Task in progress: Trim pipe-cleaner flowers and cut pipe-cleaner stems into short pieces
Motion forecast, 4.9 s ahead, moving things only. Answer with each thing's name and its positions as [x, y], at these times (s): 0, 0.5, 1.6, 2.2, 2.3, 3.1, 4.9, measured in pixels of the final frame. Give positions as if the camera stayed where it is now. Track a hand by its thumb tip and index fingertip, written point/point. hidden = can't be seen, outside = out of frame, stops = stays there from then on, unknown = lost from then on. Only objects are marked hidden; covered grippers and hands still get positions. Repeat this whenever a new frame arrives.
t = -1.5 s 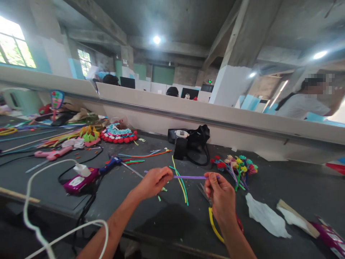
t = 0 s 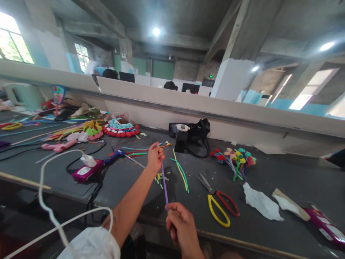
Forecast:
purple pipe cleaner: [164, 178] [186, 169] [196, 159] [164, 170] [163, 170] [165, 181] [203, 176]
orange pipe cleaner: [144, 150] [144, 150] [161, 130] [159, 151] [159, 151] [160, 164] [195, 165]
light blue pipe cleaner: [138, 149] [138, 149] [165, 150] [164, 164] [163, 164] [164, 177] [204, 185]
yellow pipe cleaner: [181, 169] [181, 169] [181, 169] [181, 169] [181, 169] [182, 169] [200, 172]
green pipe cleaner: [183, 173] [183, 173] [183, 173] [183, 173] [183, 173] [185, 172] [206, 176]
right hand: [169, 206]/[167, 209] [198, 201]/[195, 200] [201, 191]/[200, 188] [174, 191]/[170, 190] [174, 191]/[170, 190] [187, 178]/[188, 183] [207, 195]/[203, 192]

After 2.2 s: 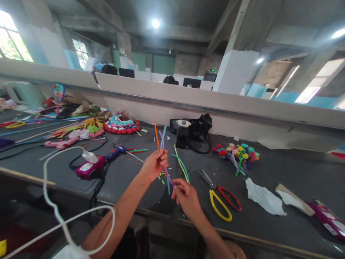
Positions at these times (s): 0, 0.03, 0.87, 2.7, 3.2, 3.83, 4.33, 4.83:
purple pipe cleaner: [164, 165] [164, 166] [166, 177] [204, 173] [194, 181] [119, 162] hidden hidden
orange pipe cleaner: [158, 146] [158, 146] [160, 160] [195, 161] [185, 173] [118, 158] [123, 156] [127, 153]
light blue pipe cleaner: [164, 160] [163, 160] [165, 173] [204, 182] [195, 188] [119, 161] hidden hidden
yellow pipe cleaner: [182, 165] [182, 165] [183, 164] [201, 167] [189, 180] [114, 157] stops
green pipe cleaner: [185, 169] [185, 169] [186, 167] [207, 172] [198, 181] [121, 159] stops
left hand: [165, 150]/[165, 152] [164, 150]/[164, 152] [170, 160]/[167, 161] [214, 185]/[216, 175] [204, 203]/[213, 209] [127, 155]/[128, 159] [134, 151]/[135, 149] [140, 148]/[138, 145]
right hand: [175, 186]/[171, 185] [175, 186]/[171, 186] [188, 174]/[189, 178] [208, 190]/[204, 187] [189, 216]/[185, 203] [222, 216]/[217, 218] [236, 202]/[233, 200] [234, 199]/[231, 200]

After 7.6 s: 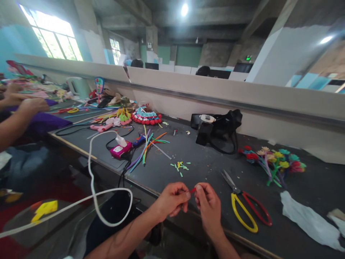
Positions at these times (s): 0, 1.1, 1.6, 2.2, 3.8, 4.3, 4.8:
purple pipe cleaner: [141, 155] [154, 145] [154, 154] stops
orange pipe cleaner: [151, 143] [161, 138] [163, 142] stops
light blue pipe cleaner: [142, 151] [156, 142] [156, 150] [156, 150] [152, 143] stops
yellow pipe cleaner: [146, 144] [156, 143] [160, 144] stops
green pipe cleaner: [147, 147] [157, 141] [162, 145] stops
short red pipe cleaner: [192, 191] [193, 185] [190, 187] [203, 179] [159, 160] stops
left hand: [193, 194]/[189, 197] [157, 147]/[157, 144] [182, 169]/[184, 167] [204, 179]/[200, 182] [156, 141]/[155, 144] [153, 139]/[153, 140] [154, 140]/[154, 142]
right hand: [199, 186]/[197, 189] [200, 180]/[198, 184] [197, 182]/[195, 185] [207, 176]/[205, 180] [181, 174]/[177, 174] [198, 178]/[195, 178] [186, 160]/[183, 159]

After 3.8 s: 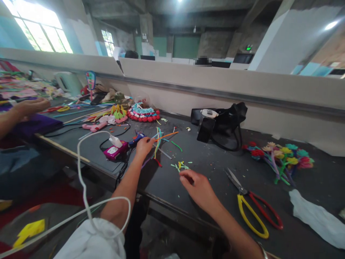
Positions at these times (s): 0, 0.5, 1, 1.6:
purple pipe cleaner: [149, 158] [149, 158] [149, 158] [152, 149]
left hand: [154, 140]/[153, 144] [150, 138]/[151, 139] [151, 139]/[152, 141] [158, 148]/[157, 148]
right hand: [183, 178]/[179, 177] [202, 181]/[198, 180] [187, 160]/[184, 159] [200, 166]/[198, 165]

